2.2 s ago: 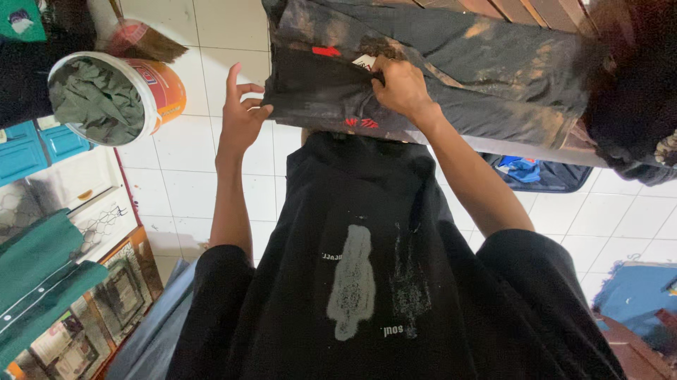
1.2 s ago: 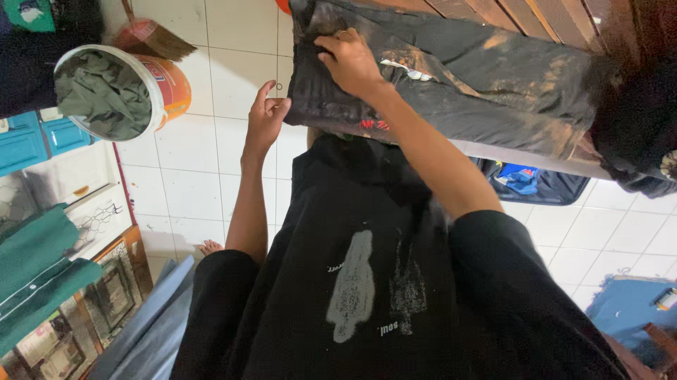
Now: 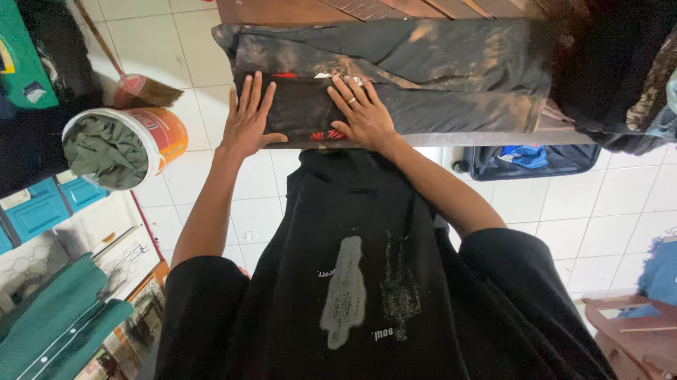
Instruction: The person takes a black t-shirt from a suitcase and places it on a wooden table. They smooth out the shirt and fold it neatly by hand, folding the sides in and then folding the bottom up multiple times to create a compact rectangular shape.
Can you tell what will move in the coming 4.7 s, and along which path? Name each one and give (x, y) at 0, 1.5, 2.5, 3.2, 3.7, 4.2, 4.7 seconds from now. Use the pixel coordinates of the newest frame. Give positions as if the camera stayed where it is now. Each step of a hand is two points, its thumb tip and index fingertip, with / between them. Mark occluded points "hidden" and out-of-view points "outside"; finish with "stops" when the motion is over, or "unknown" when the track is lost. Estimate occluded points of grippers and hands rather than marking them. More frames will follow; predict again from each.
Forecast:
left hand: (288, 143)/(272, 83) (258, 67)/(255, 65) (288, 105)/(292, 79) (331, 93)/(343, 79) (360, 99)/(363, 78) (378, 117)/(382, 88) (363, 114)/(362, 91)
right hand: (331, 125)/(329, 88) (395, 95)/(398, 81) (435, 100)/(435, 92) (527, 96)/(528, 82) (529, 107)/(531, 92) (511, 94)/(545, 81) (524, 89)/(529, 80)

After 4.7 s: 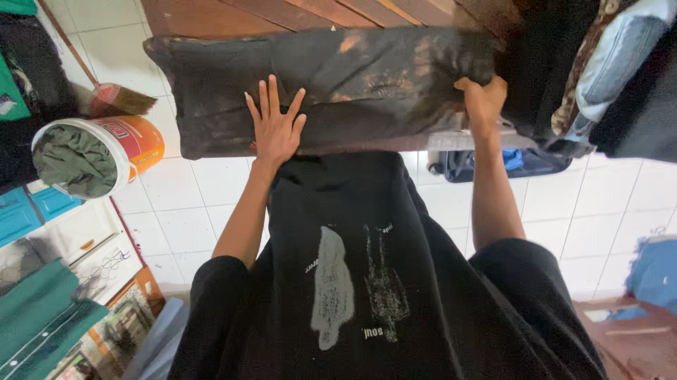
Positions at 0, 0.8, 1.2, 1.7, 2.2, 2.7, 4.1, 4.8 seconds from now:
black bleach-patterned t-shirt with red logo: (333, 92) (387, 94) (366, 90) (301, 86) (307, 87) (306, 93) (303, 89) (298, 90)
left hand: (304, 114)/(303, 92) (370, 129)/(372, 102) (338, 106)/(345, 83) (251, 86)/(266, 98) (246, 87)/(253, 83) (235, 116)/(243, 88) (268, 156)/(271, 145) (285, 100)/(269, 68)
right hand: (461, 84)/(466, 75) (559, 71)/(545, 48) (478, 73)/(483, 39) (265, 142)/(258, 93) (355, 134)/(360, 114) (364, 128)/(367, 110) (367, 137)/(364, 126) (333, 88)/(336, 57)

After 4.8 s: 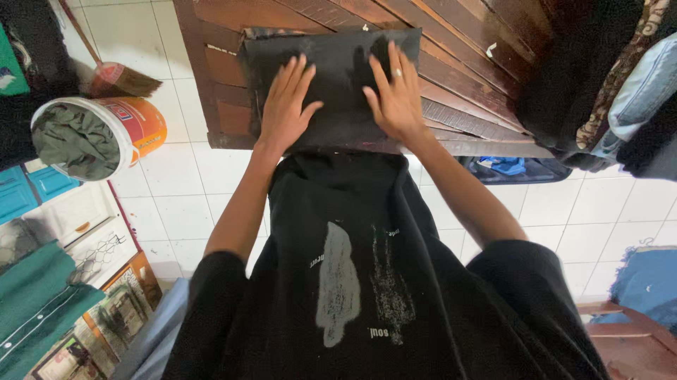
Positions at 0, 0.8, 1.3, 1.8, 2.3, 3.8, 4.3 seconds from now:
left hand: (318, 99)/(305, 65) (329, 96)/(317, 58) (283, 71)/(262, 39) (317, 120)/(299, 84) (306, 159)/(305, 126) (260, 138)/(276, 121) (259, 140)/(276, 109)
right hand: (369, 89)/(376, 59) (335, 99)/(338, 63) (372, 89)/(389, 54) (361, 114)/(370, 80) (413, 125)/(435, 102) (417, 133)/(404, 115) (417, 129)/(402, 112)

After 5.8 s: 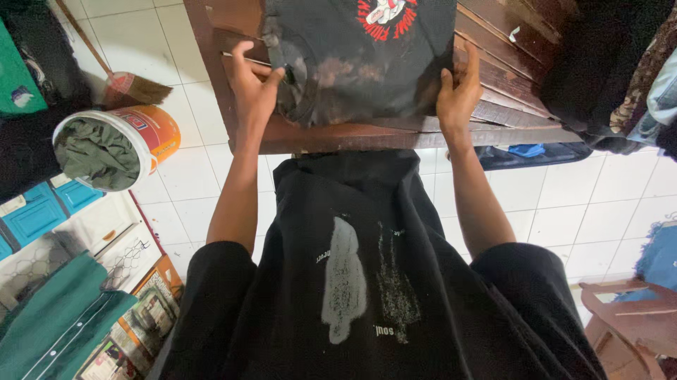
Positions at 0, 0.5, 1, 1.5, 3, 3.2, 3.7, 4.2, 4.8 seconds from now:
black bleach-patterned t-shirt with red logo: (362, 55) (365, 61) (359, 60) (351, 54) (349, 50) (355, 54) (354, 62) (344, 70) (338, 71)
left hand: (281, 72)/(257, 45) (293, 110)/(264, 85) (273, 104)/(248, 81) (326, 60)/(309, 18) (345, 47)/(323, 7) (340, 107)/(327, 67) (299, 59)/(295, 17) (321, 125)/(309, 92) (339, 145)/(327, 99)
right hand: (444, 72)/(466, 44) (407, 123)/(411, 108) (427, 112)/(427, 107) (397, 66)/(420, 29) (390, 25)/outside (399, 31)/outside (397, 72)/(431, 46) (410, 107)/(446, 81) (398, 118)/(414, 92)

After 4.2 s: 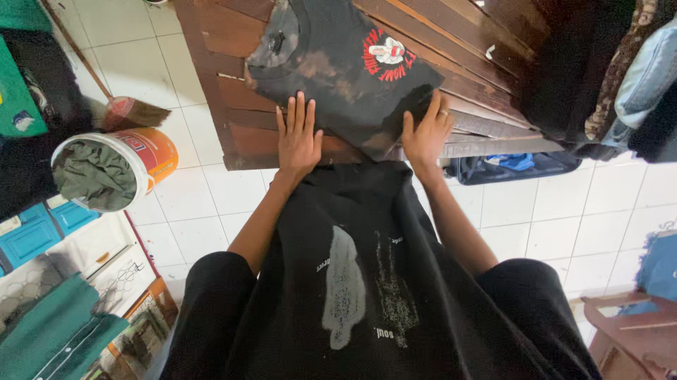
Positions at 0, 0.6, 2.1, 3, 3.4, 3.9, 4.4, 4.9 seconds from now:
black bleach-patterned t-shirt with red logo: (343, 79) (337, 80) (313, 81) (284, 92) (268, 102) (294, 97) stops
left hand: (321, 130)/(310, 99) (338, 150)/(327, 106) (296, 124)/(276, 123) (231, 102)/(236, 92) (209, 112)/(213, 108) (228, 104)/(236, 99) (217, 110)/(227, 123) (252, 134)/(238, 116)
right hand: (405, 113)/(437, 89) (394, 123)/(408, 99) (276, 125)/(272, 55) (239, 143)/(232, 99) (292, 122)/(283, 90) (347, 110)/(338, 76) (325, 130)/(320, 97) (297, 115)/(293, 78)

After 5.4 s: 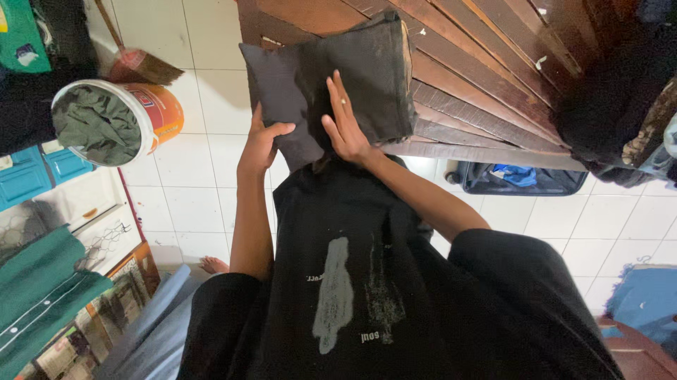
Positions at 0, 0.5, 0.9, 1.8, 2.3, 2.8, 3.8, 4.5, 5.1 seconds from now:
black bleach-patterned t-shirt with red logo: (330, 90) (338, 93) (341, 106) (353, 118) (353, 113) (369, 103) (376, 93) (377, 93) (381, 120)
left hand: (290, 129)/(279, 94) (308, 136)/(297, 94) (318, 148)/(310, 108) (314, 85)/(310, 81) (309, 102)/(301, 93) (340, 106)/(328, 79) (372, 102)/(364, 66) (339, 141)/(342, 109) (327, 71)/(322, 84)
right hand: (325, 114)/(332, 77) (331, 99)/(331, 73) (343, 185)/(347, 153) (387, 151)/(382, 152) (389, 132)/(413, 120) (407, 103)/(412, 80) (377, 105)/(391, 72) (425, 143)/(419, 114) (436, 95)/(440, 87)

